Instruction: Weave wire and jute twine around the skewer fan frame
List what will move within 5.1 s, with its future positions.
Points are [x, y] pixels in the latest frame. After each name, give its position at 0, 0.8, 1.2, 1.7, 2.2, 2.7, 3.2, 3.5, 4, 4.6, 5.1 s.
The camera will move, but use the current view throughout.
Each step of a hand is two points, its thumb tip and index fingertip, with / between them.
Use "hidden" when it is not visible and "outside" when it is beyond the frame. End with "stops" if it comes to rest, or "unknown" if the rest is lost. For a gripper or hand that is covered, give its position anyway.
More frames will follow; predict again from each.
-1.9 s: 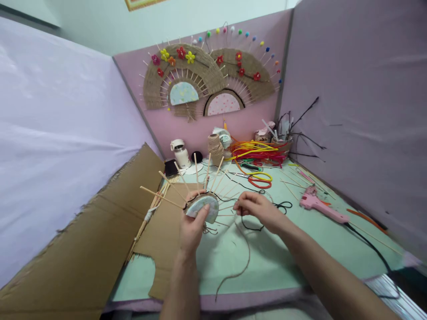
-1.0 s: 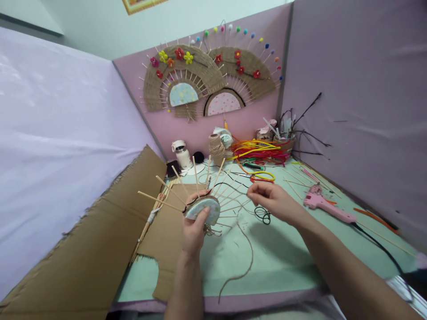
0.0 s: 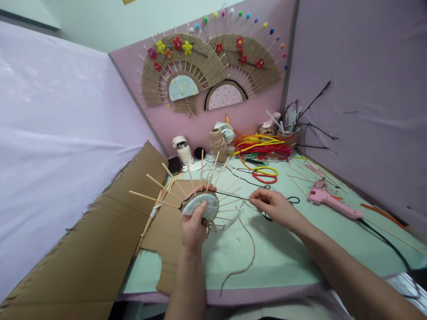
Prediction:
semicircular fan frame with wooden skewers: [200, 204] [205, 214] [205, 213] [201, 211] [192, 207] [189, 207] [191, 208] [192, 209] [189, 209] [184, 208] [190, 210]
black wire cord: [257, 202] [275, 190] [276, 196] [274, 196] [265, 213] [262, 210] [270, 201] [271, 198] [269, 200] [256, 220] [253, 227]
left hand: [206, 201]/[203, 188] [208, 211]/[207, 196] [207, 210]/[207, 194] [203, 206]/[200, 192] [193, 203]/[185, 190] [186, 203]/[180, 193] [188, 203]/[189, 194] [188, 204]/[191, 197] [186, 204]/[188, 201] [178, 205]/[176, 203] [183, 207]/[183, 203]
right hand: [250, 199]/[252, 203] [275, 168]/[275, 169] [282, 184]/[283, 189] [270, 184]/[272, 191] [244, 227]/[250, 235] [251, 219]/[258, 227] [271, 196]/[272, 202] [274, 179]/[272, 187] [266, 184]/[265, 192] [239, 253]/[244, 265] [239, 242]/[231, 224]

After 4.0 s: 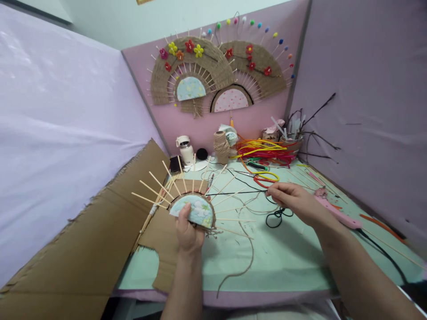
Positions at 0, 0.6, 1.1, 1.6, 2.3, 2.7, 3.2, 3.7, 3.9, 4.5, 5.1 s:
semicircular fan frame with wooden skewers: [191, 207] [187, 206] [193, 208] [219, 202] [205, 207] [205, 208] [198, 210] [204, 209] stops
black wire cord: [271, 204] [257, 223] [253, 229] [255, 233] [252, 227] [251, 228] [257, 218] [264, 222] [263, 223] [276, 211] [277, 211]
left hand: [189, 202]/[190, 199] [181, 203]/[178, 201] [186, 205]/[186, 202] [215, 205]/[213, 194] [205, 205]/[204, 199] [212, 206]/[206, 201] [203, 206]/[199, 197] [207, 207]/[210, 197] [209, 206]/[215, 200] stops
right hand: [269, 188]/[267, 196] [239, 255]/[243, 267] [239, 244]/[231, 225] [245, 209]/[240, 206] [242, 217]/[241, 214] [232, 215]/[231, 213] [240, 220]/[242, 226] [263, 227]/[263, 232] [258, 234]/[261, 240] [285, 204]/[282, 204] [276, 200]/[276, 204]

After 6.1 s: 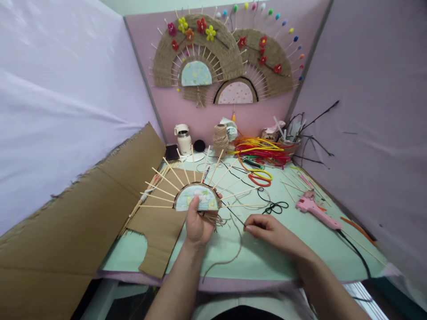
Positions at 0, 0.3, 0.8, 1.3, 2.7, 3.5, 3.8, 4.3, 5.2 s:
semicircular fan frame with wooden skewers: [197, 196] [199, 197] [195, 195] [212, 197] [216, 199] [221, 182] [222, 184] stops
black wire cord: [263, 212] [267, 210] [262, 219] [262, 217] [268, 211] [260, 195] [261, 195] [263, 195] [266, 196]
left hand: [198, 193]/[207, 188] [201, 193]/[208, 189] [191, 192]/[200, 186] [205, 192]/[219, 192] [213, 193]/[226, 197] [224, 180]/[231, 180] [226, 181]/[234, 179] [225, 183]/[231, 182] [225, 184]/[230, 182]
right hand: [246, 226]/[249, 233] [271, 201]/[270, 207] [235, 243]/[237, 251] [253, 203]/[253, 208] [272, 202]/[273, 205] [245, 170]/[245, 173] [251, 172]/[250, 175] [253, 172]/[253, 175] [262, 171]/[263, 174]

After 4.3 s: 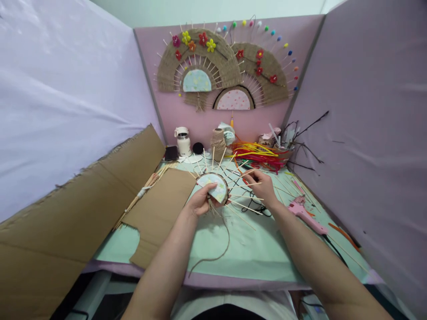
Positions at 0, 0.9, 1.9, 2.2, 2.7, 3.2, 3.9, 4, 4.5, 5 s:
semicircular fan frame with wooden skewers: [213, 186] [213, 187] [223, 194] [220, 191] [216, 187] [224, 195] [230, 205] [229, 205] [228, 205] [223, 198]
black wire cord: [252, 197] [254, 198] [253, 197] [254, 197] [259, 193] [254, 195] [252, 195] [252, 195] [252, 195] [262, 194]
left hand: [217, 184]/[223, 184] [217, 185]/[222, 184] [227, 193]/[235, 188] [223, 190]/[230, 185] [218, 185]/[224, 182] [227, 195]/[235, 192] [231, 196]/[242, 201] [231, 196]/[240, 199] [232, 200]/[237, 198] [226, 192]/[233, 191]
right hand: [243, 174]/[244, 178] [251, 174]/[253, 177] [245, 174]/[246, 177] [247, 173]/[250, 176] [263, 166]/[263, 165] [251, 169]/[254, 168] [245, 173]/[247, 172] [245, 173]/[247, 172] [248, 171]/[250, 169] [268, 167]/[267, 163]

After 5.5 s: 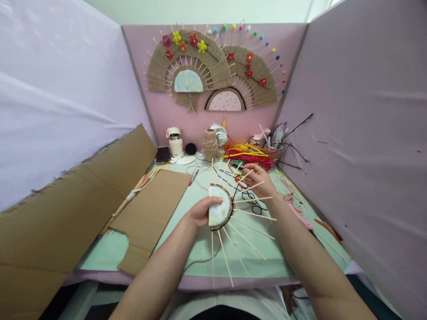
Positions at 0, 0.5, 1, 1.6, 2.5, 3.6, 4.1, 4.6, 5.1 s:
semicircular fan frame with wooden skewers: [220, 206] [227, 218] [228, 217] [226, 213] [229, 227] [230, 229] [229, 227] [229, 227] [233, 234]
black wire cord: [247, 193] [236, 190] [237, 192] [248, 191] [229, 192] [235, 191] [249, 195] [248, 194] [225, 191]
left hand: [223, 201]/[229, 201] [232, 215]/[240, 212] [232, 215]/[241, 207] [228, 208]/[237, 206] [229, 216]/[245, 221] [231, 215]/[239, 208] [233, 212]/[237, 205] [233, 213]/[237, 206] [239, 222]/[246, 219]
right hand: [244, 170]/[246, 167] [231, 178]/[233, 176] [232, 177]/[234, 176] [250, 168]/[249, 164] [225, 184]/[226, 181] [231, 179]/[233, 177] [255, 168]/[252, 165] [250, 169]/[249, 166] [220, 189]/[222, 186]

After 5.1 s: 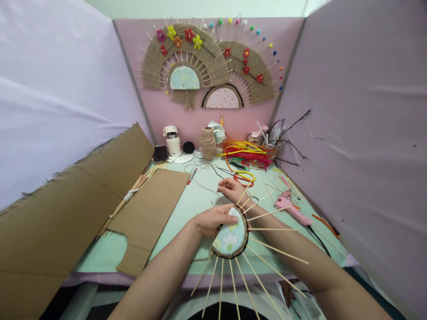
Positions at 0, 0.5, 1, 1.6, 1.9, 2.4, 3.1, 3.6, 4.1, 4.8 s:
semicircular fan frame with wooden skewers: [232, 232] [235, 237] [236, 235] [238, 234] [238, 236] [226, 213] [226, 217] [225, 215] [221, 204] [222, 206]
black wire cord: [223, 189] [231, 192] [234, 189] [238, 192] [249, 191] [250, 189] [246, 190] [249, 187] [247, 191] [244, 198]
left hand: [238, 220]/[244, 216] [239, 215]/[246, 213] [240, 216]/[247, 209] [242, 218]/[247, 210] [242, 218]/[246, 211] [228, 197]/[227, 190] [231, 203]/[230, 193] [230, 201]/[230, 192] [223, 190]/[219, 182] [225, 192]/[220, 181]
right hand: [218, 187]/[220, 184] [222, 183]/[224, 181] [228, 177]/[228, 175] [231, 176]/[232, 174] [248, 169]/[245, 167] [250, 166]/[249, 165] [249, 164]/[250, 168] [257, 162]/[257, 163] [237, 179]/[238, 182] [227, 189]/[226, 184]

